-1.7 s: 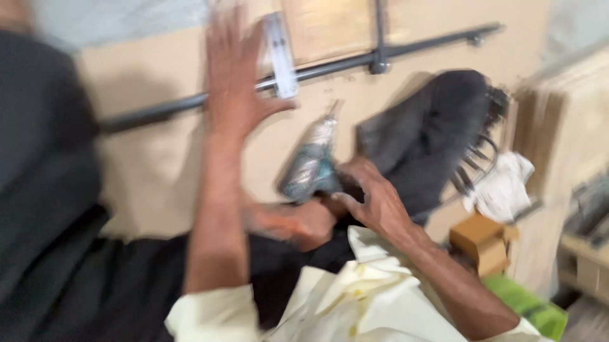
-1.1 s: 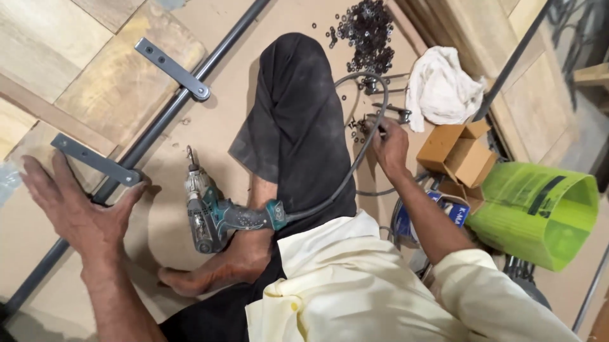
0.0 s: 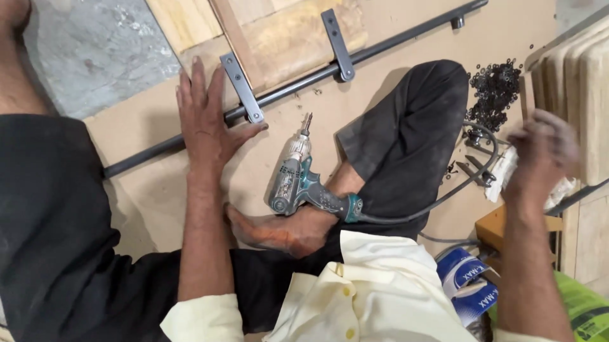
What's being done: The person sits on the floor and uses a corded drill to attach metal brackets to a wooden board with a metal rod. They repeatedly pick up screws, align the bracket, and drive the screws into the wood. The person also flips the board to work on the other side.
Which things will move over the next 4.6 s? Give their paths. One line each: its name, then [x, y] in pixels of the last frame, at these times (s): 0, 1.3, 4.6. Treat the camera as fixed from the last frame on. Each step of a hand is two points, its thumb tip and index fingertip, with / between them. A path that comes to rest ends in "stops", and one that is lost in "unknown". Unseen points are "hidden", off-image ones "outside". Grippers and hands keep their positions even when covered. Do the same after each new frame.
teal corded drill: [299, 181] [298, 184] [243, 82]
left hand: [264, 132]/[221, 69] [253, 121]/[202, 74] [237, 106]/[199, 77]
right hand: [534, 125]/[531, 119] [303, 208]/[308, 172] [269, 111]/[270, 73]

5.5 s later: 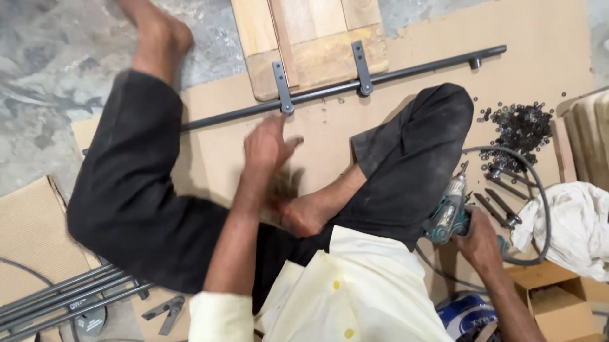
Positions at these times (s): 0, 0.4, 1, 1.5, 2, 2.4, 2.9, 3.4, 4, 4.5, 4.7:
teal corded drill: [451, 215] [443, 236] stops
wooden panel board: [309, 40] [309, 40] [309, 40] [309, 40] [309, 40] outside outside outside outside outside outside
metal rod with brackets: [322, 93] [322, 93] [322, 93] [322, 93] [322, 93] [304, 123] [284, 75] outside outside outside outside
narrow wooden strip: [284, 40] [274, 3] outside [558, 69] [529, 138] stops
left hand: [300, 137]/[285, 111] [302, 56]/[273, 32] [291, 18]/[275, 13] [408, 137]/[411, 103] [330, 132]/[324, 90] [329, 129]/[321, 94] [265, 63]/[284, 30] outside outside outside outside
right hand: [449, 236]/[463, 218] [448, 256]/[462, 230] [385, 118]/[394, 96] [511, 104]/[521, 100] [415, 113]/[426, 83] [373, 125]/[377, 63] [345, 77]/[340, 33] outside outside outside outside

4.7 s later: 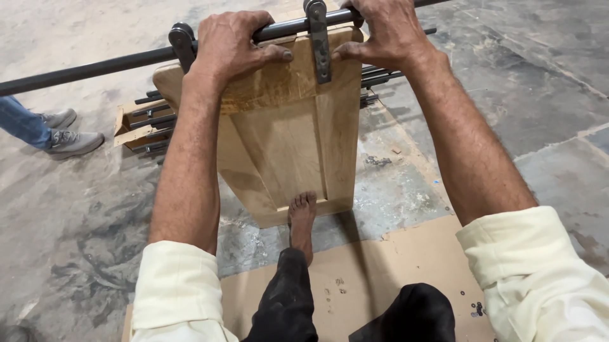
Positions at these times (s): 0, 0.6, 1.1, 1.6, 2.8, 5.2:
wooden panel board: [284, 138] [288, 138] [298, 136] [261, 95] [384, 205] [295, 133]
metal rod with brackets: [276, 31] [259, 39] [278, 40] hidden hidden [258, 38]
left hand: [289, 56]/[269, 21] [314, 75]/[286, 22] [331, 79]/[301, 25] [303, 135]/[290, 95] [352, 230]/[343, 198] [327, 98]/[301, 19]
right hand: [336, 61]/[348, 10] [331, 69]/[343, 12] [340, 72]/[350, 5] [427, 195]/[441, 148] outside outside

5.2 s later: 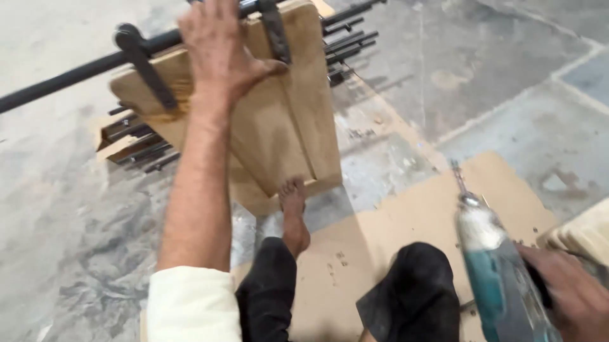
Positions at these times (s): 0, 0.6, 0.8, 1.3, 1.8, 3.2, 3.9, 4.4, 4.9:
teal corded drill: [500, 276] [341, 155] [325, 148] [315, 123] [311, 120] [316, 93] [328, 89] [330, 94] [353, 193]
wooden panel board: [257, 114] [231, 99] [226, 103] [217, 94] [220, 95] [216, 104] [217, 103] [214, 102] hidden
metal rod with brackets: [195, 32] [151, 18] [156, 19] [151, 6] [155, 11] [154, 19] [156, 20] [155, 19] hidden
left hand: [277, 74]/[230, 4] [252, 41]/outside [250, 42]/outside [250, 27]/outside [244, 29]/outside [246, 32]/outside stops
right hand: [542, 281]/[548, 244] [336, 149]/[337, 120] [323, 139]/[327, 110] [308, 118]/[311, 93] [300, 116]/[304, 103] [277, 104]/[285, 80] [283, 102]/[286, 91] [285, 104]/[294, 97] [345, 208]/[341, 182]

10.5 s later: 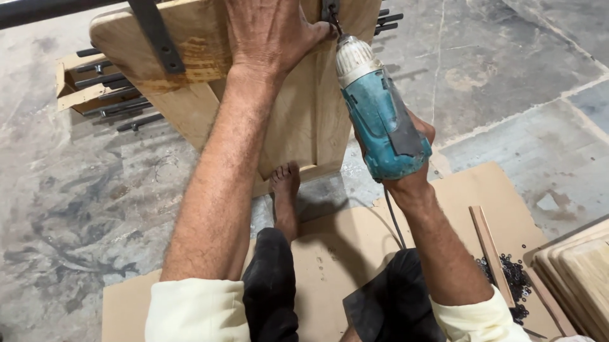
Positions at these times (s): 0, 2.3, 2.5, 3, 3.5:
teal corded drill: [381, 116] [353, 251] [348, 255] [349, 260] [349, 260]
wooden panel board: hidden [291, 108] [289, 112] [325, 141] [320, 147]
right hand: [357, 125]/[369, 116] [363, 251]/[358, 230] [359, 259]/[353, 241] outside outside

